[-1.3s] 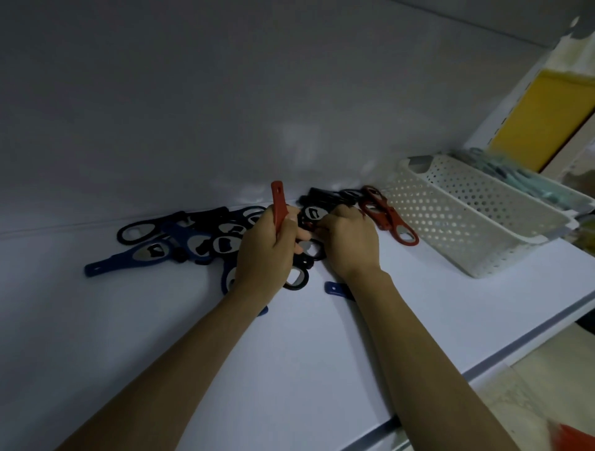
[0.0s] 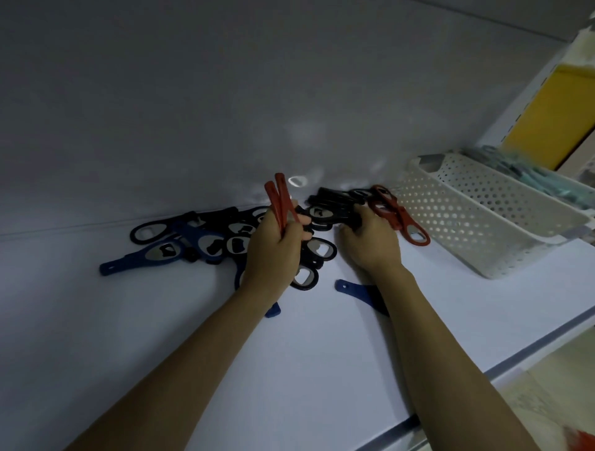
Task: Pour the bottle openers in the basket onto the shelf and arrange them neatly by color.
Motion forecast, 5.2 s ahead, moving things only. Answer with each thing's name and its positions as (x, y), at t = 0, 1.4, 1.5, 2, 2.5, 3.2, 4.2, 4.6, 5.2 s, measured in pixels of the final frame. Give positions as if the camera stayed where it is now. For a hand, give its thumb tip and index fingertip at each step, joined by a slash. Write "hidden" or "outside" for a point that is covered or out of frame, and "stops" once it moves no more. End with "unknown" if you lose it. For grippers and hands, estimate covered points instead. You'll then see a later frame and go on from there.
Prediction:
bunch of red bottle openers: (284, 205) (279, 208) (279, 207) (273, 208) (273, 205) (302, 214) (301, 215) (297, 213) (290, 211)
bunch of red bottle openers: (412, 229) hidden hidden (387, 265) (391, 267) (396, 269) stops
left hand: (293, 215)/(306, 205) (297, 205)/(305, 205) (295, 205)/(306, 207) (308, 209)/(293, 201) (293, 193)/(303, 218) (318, 226)/(325, 221) (318, 225)/(323, 218) (316, 225)/(317, 221) (319, 209)/(323, 222)
right hand: (344, 224)/(347, 215) (365, 210)/(376, 200) (364, 219)/(372, 211) (375, 214)/(377, 206) (355, 216)/(356, 201) (372, 197)/(373, 194) (367, 194)/(364, 195) (364, 206)/(362, 191) (359, 193)/(354, 188)

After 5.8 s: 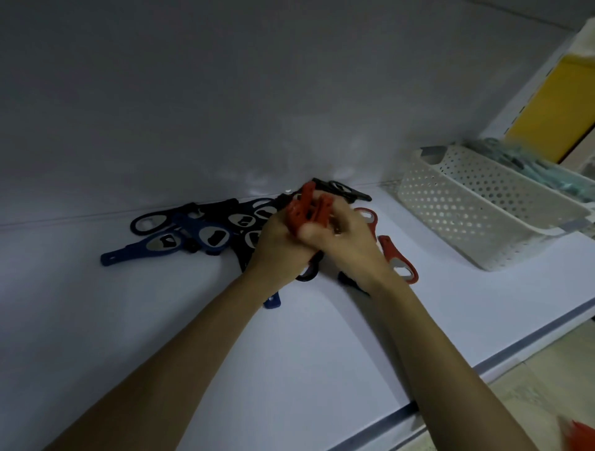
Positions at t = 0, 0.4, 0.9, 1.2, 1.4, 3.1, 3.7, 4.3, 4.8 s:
bunch of red bottle openers: (309, 210) (321, 214) (307, 207) (287, 193) (269, 201) (29, 319) hidden hidden (2, 329)
bunch of red bottle openers: (399, 261) (399, 261) (399, 261) (399, 261) (399, 261) (399, 261) (399, 261) (399, 261) (390, 250)
left hand: (334, 226)/(328, 216) (336, 230)/(332, 213) (308, 224)/(307, 205) (251, 199)/(268, 188) (264, 231)/(261, 208) outside unknown
right hand: (298, 223)/(298, 195) (318, 198)/(303, 191) (281, 207)/(281, 198) (257, 192)/(264, 181) (252, 172)/(245, 197) outside/(26, 327) (49, 289)/(70, 318) (90, 278)/(107, 300) (387, 261)/(398, 246)

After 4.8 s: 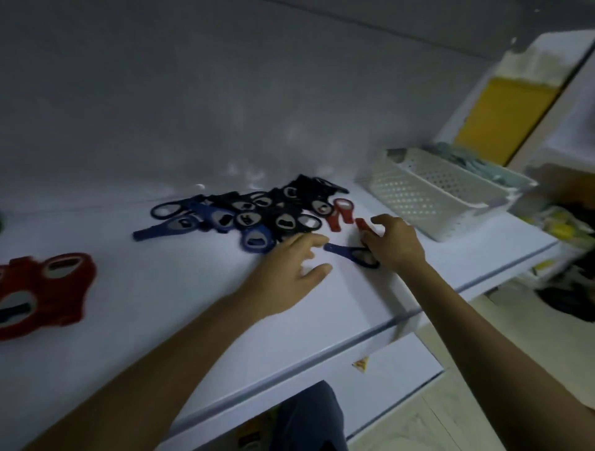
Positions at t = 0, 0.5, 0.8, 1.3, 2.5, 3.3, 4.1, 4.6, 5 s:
bunch of red bottle openers: (365, 228) (336, 200) (285, 241) (284, 235) (281, 228) (285, 230) (242, 199) (99, 267) (124, 266)
red bottle opener: hidden hidden hidden hidden hidden hidden hidden (41, 256) (59, 243)
left hand: (327, 266)/(329, 241) (306, 236)/(303, 218) (297, 233)/(302, 230) (298, 234)/(303, 229) (291, 242)/(296, 215) (298, 235)/(294, 206) (211, 228)/(230, 222) (89, 291)/(77, 288) (9, 251)/(20, 242)
right hand: (363, 234)/(371, 224) (342, 200)/(339, 195) (327, 192)/(325, 196) (333, 222)/(339, 227) (347, 221)/(347, 222) (291, 204)/(299, 197) (209, 196)/(197, 200) (108, 250)/(96, 260) (121, 248)/(134, 262)

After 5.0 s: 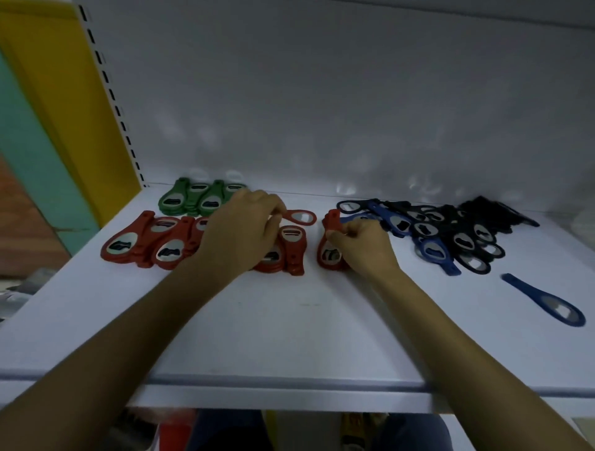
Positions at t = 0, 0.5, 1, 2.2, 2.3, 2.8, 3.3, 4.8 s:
bunch of red bottle openers: (332, 244) (318, 253) (314, 255) stops
red bottle opener: (294, 216) (290, 215) (290, 215) (300, 228) (296, 236) stops
bunch of blue bottle openers: (547, 300) (547, 300) (547, 300) (547, 300) (547, 300) (547, 300) (547, 300) (438, 256)
left hand: (279, 214)/(280, 210) (310, 272)/(294, 245) (304, 271)/(301, 250) (267, 225)/(281, 215) (271, 230)/(283, 226) (297, 251)/(294, 245) (305, 263)/(296, 247) (399, 242)/(391, 217)
right hand: (330, 230)/(332, 243) (344, 242)/(352, 260) (330, 237)/(321, 239) (300, 201)/(295, 203) (293, 214)/(288, 212) (328, 204)/(320, 203) (328, 232)/(323, 233) (451, 256)/(447, 251)

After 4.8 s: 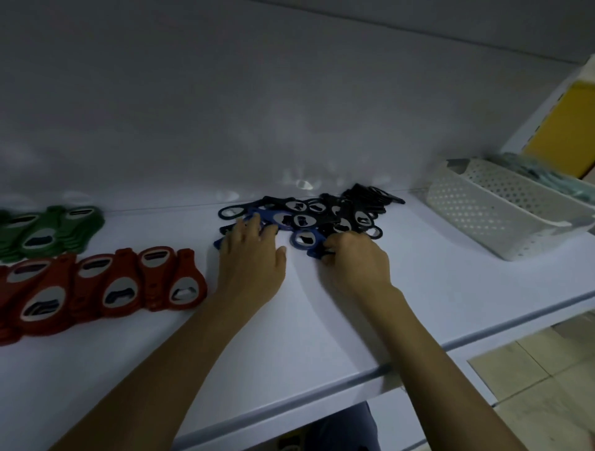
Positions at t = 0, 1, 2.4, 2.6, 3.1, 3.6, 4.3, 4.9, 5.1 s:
bunch of blue bottle openers: (318, 251) (232, 197) (216, 205) (215, 205) (250, 213) (227, 207) (227, 203) (223, 209) (229, 209)
left hand: (280, 244)/(271, 218) (241, 202)/(255, 200) (225, 214)/(241, 210) (226, 214)/(239, 208) (266, 217)/(272, 211) (247, 217)/(252, 208) (243, 203)/(258, 208) (242, 216)/(243, 208) (247, 218)/(248, 208)
right hand: (330, 248)/(327, 243) (277, 178)/(260, 212) (257, 237)/(273, 241) (283, 208)/(283, 209) (301, 196)/(289, 205) (286, 220)/(294, 235) (255, 224)/(250, 228) (289, 226)/(278, 211) (300, 206)/(293, 203)

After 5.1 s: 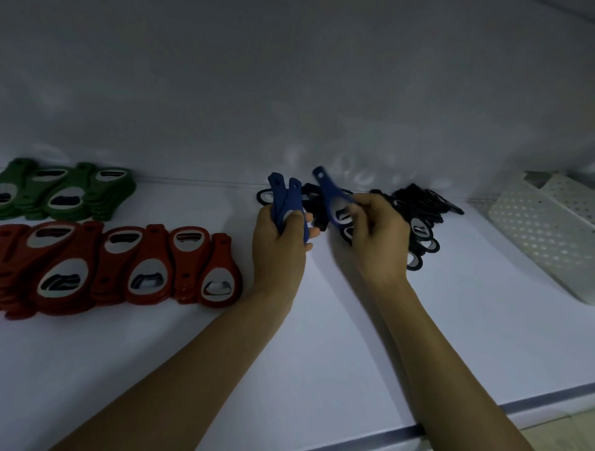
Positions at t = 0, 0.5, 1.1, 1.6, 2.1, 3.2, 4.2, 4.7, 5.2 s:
bunch of blue bottle openers: (288, 203) (287, 200) (284, 202) (284, 202) (328, 213) (345, 202) (146, 172) (156, 213) (145, 207)
left hand: (296, 211)/(300, 199) (302, 205)/(300, 198) (300, 205)/(300, 202) (298, 200)/(301, 199) (341, 231)/(333, 206) (331, 231)/(328, 210) (132, 166)/(128, 184) unknown
right hand: (356, 204)/(347, 199) (316, 215)/(323, 238) (362, 234)/(363, 226) (389, 189)/(388, 195) (343, 196)/(353, 182) (321, 196)/(309, 202) (150, 162)/(155, 163) (168, 192)/(169, 187) (182, 183)/(196, 201)

